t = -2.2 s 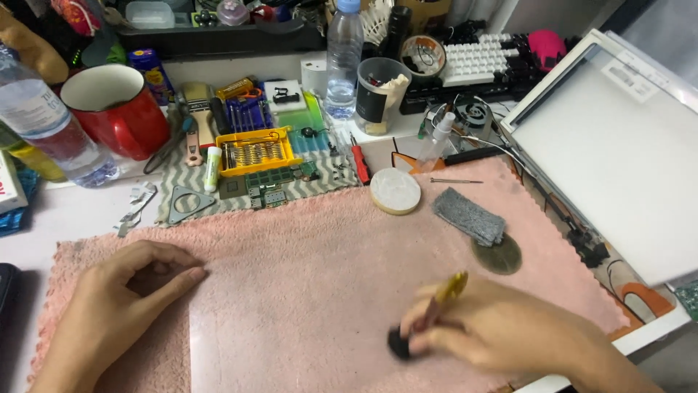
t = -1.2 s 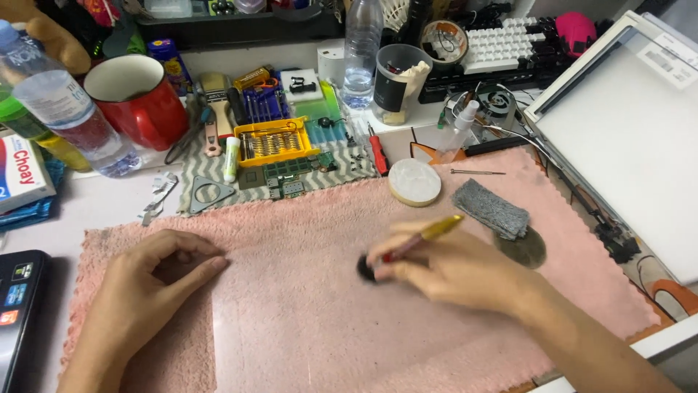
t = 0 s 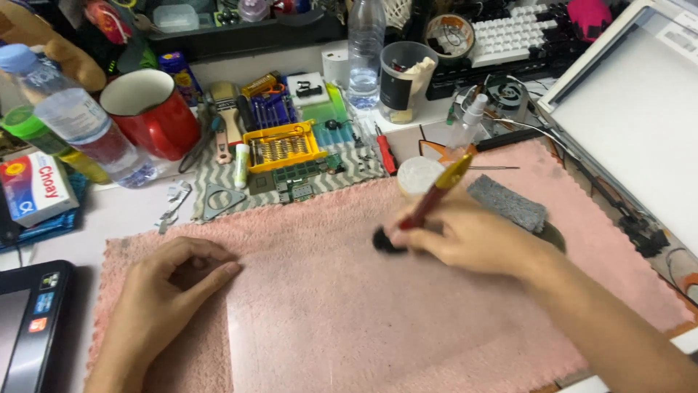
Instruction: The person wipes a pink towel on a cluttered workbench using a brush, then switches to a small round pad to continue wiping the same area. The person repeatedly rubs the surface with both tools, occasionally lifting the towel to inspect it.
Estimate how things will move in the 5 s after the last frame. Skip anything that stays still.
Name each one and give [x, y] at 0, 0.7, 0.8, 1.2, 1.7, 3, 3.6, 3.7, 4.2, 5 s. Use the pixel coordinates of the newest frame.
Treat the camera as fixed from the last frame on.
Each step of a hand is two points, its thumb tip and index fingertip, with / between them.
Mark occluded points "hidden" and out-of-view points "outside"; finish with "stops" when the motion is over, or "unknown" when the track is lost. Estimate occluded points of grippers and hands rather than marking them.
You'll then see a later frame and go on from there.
red and gold brush with black bristles: [425, 205] [425, 227] [435, 252] [438, 243] [453, 234] [474, 313] [525, 274] [502, 251] [473, 248] [445, 223]
right hand: [396, 239]/[385, 238] [399, 260]/[386, 256] [414, 290]/[404, 292] [415, 276]/[403, 278] [434, 264]/[422, 264] [454, 328]/[441, 333] [505, 303]/[485, 302] [479, 275]/[462, 270] [442, 266]/[429, 266] [421, 240]/[410, 238]

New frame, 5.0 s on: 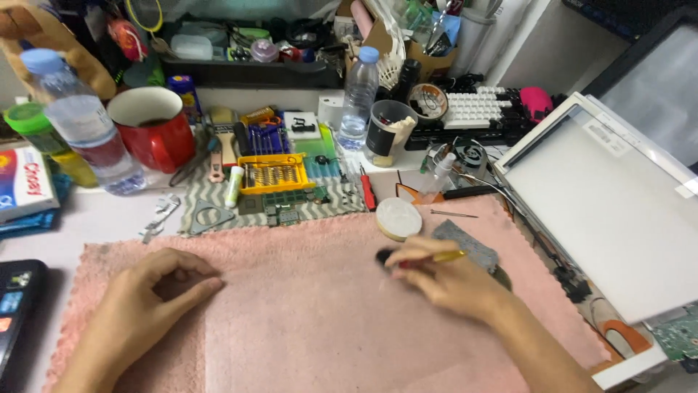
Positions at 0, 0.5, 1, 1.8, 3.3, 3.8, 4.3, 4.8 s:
red and gold brush with black bristles: [419, 260] [417, 246] [256, 249] [459, 216] [254, 299] [469, 252] [252, 332] [479, 267]
left hand: [219, 287]/[219, 280] [218, 261]/[223, 257] [185, 247]/[205, 234] [226, 291]/[226, 274] [218, 303]/[221, 280] [223, 307]/[223, 283] [215, 302]/[214, 281] [224, 306]/[218, 283]
right hand: [397, 273]/[387, 270] [392, 260]/[385, 260] [223, 272]/[235, 284] [438, 232]/[429, 213] [232, 317]/[235, 331] [452, 264]/[449, 263] [246, 337]/[250, 350] [457, 280]/[459, 279]

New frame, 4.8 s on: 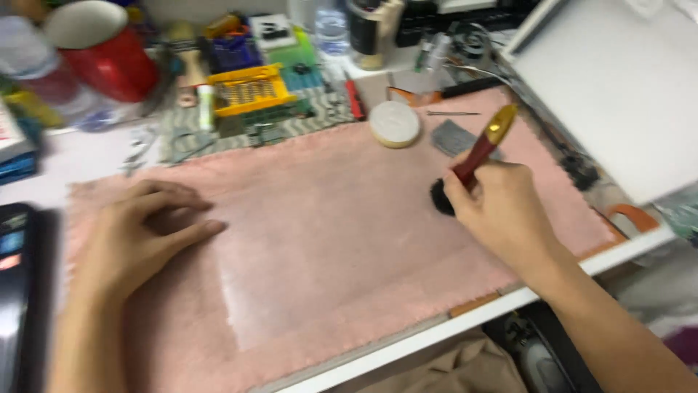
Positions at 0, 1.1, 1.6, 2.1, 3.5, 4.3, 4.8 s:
red and gold brush with black bristles: [472, 163] [387, 214] [499, 212] [419, 182] [329, 266] [354, 269] [321, 177]
left hand: [217, 229]/[207, 209] [218, 229]/[206, 212] [217, 231]/[208, 210] [207, 200]/[209, 199] [218, 219]/[213, 200] stops
right hand: [449, 179]/[452, 178] [336, 244]/[336, 238] [452, 232]/[452, 227] [374, 201]/[369, 185] [311, 295]/[300, 288] [339, 294]/[323, 292] [310, 193]/[294, 188]

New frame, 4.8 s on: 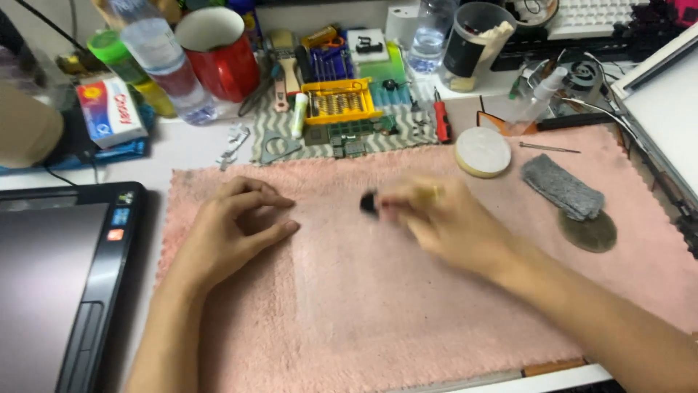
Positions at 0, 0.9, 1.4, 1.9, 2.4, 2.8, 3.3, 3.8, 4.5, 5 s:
red and gold brush with black bristles: [401, 200] [499, 320] [451, 167] [512, 243] [551, 262] [507, 164] outside [657, 209] stops
round olive-green pad: [588, 228] [588, 228] [588, 228] [588, 228] [588, 228] [588, 228] [588, 228] [588, 228] [532, 273] [306, 206]
left hand: [293, 229]/[293, 207] [294, 231]/[294, 208] [290, 231]/[289, 207] [291, 231]/[290, 210] [291, 233]/[291, 212] [288, 231]/[287, 209] [277, 231]/[278, 213] [272, 223]/[276, 208] [289, 212]/[292, 207] [303, 248]/[291, 193]
right hand: [389, 215]/[374, 208] [472, 332]/[449, 329] [436, 170]/[429, 168] [501, 256]/[483, 249] [542, 285]/[523, 283] [495, 170]/[485, 168] [686, 186]/outside [609, 225]/[633, 211] [529, 287]/[524, 238] [325, 218]/[302, 198]

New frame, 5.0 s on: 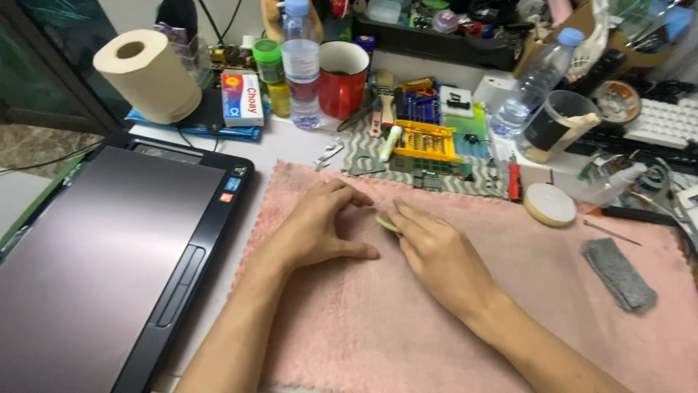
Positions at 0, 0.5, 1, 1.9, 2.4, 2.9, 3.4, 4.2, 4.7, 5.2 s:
round olive-green pad: [390, 223] [375, 234] [380, 237] [388, 318] [439, 245] [433, 297] [427, 349] [441, 343] [452, 340] [472, 306]
left hand: [373, 259]/[373, 208] [372, 259]/[371, 216] [372, 257]/[363, 222] [378, 224]/[355, 223] [375, 247]/[378, 219] [381, 264]/[381, 233] [381, 264]/[379, 226] [378, 265]/[384, 226] [372, 266]/[375, 225] [415, 263]/[426, 233]
right hand: [399, 239]/[385, 215] [390, 254]/[362, 226] [387, 252]/[366, 228] [400, 348]/[355, 311] [440, 256]/[415, 228] [412, 261]/[383, 231] outside/[388, 351] [413, 249]/[383, 225] [434, 382]/[391, 355] [459, 265]/[415, 223]

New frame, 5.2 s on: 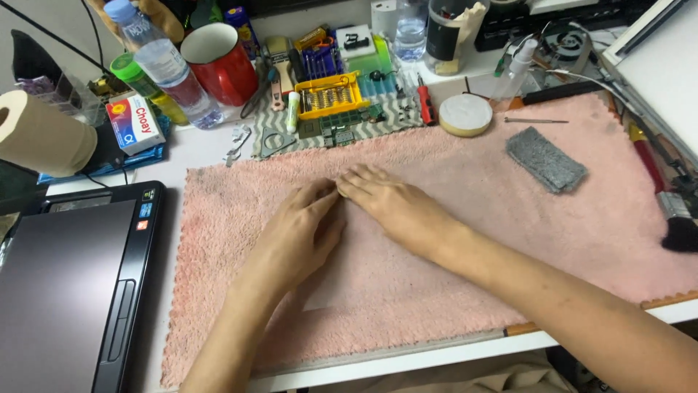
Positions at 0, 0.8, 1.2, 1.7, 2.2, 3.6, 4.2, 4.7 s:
round olive-green pad: [367, 251] [391, 193] [380, 193] [420, 259] [414, 190] [478, 248] [485, 268] [512, 243]
left hand: [339, 221]/[343, 188] [350, 210]/[362, 189] [367, 213]/[364, 186] [369, 206]/[367, 178] [395, 203]/[387, 181] [415, 202]/[406, 178] [413, 203]/[403, 182] [337, 203]/[342, 199]
right hand: [393, 205]/[335, 182] [432, 216]/[378, 194] [394, 205]/[367, 191] [458, 278]/[408, 270] [431, 206]/[399, 194] [528, 278]/[467, 248] [553, 318]/[467, 274] [530, 244]/[512, 233]

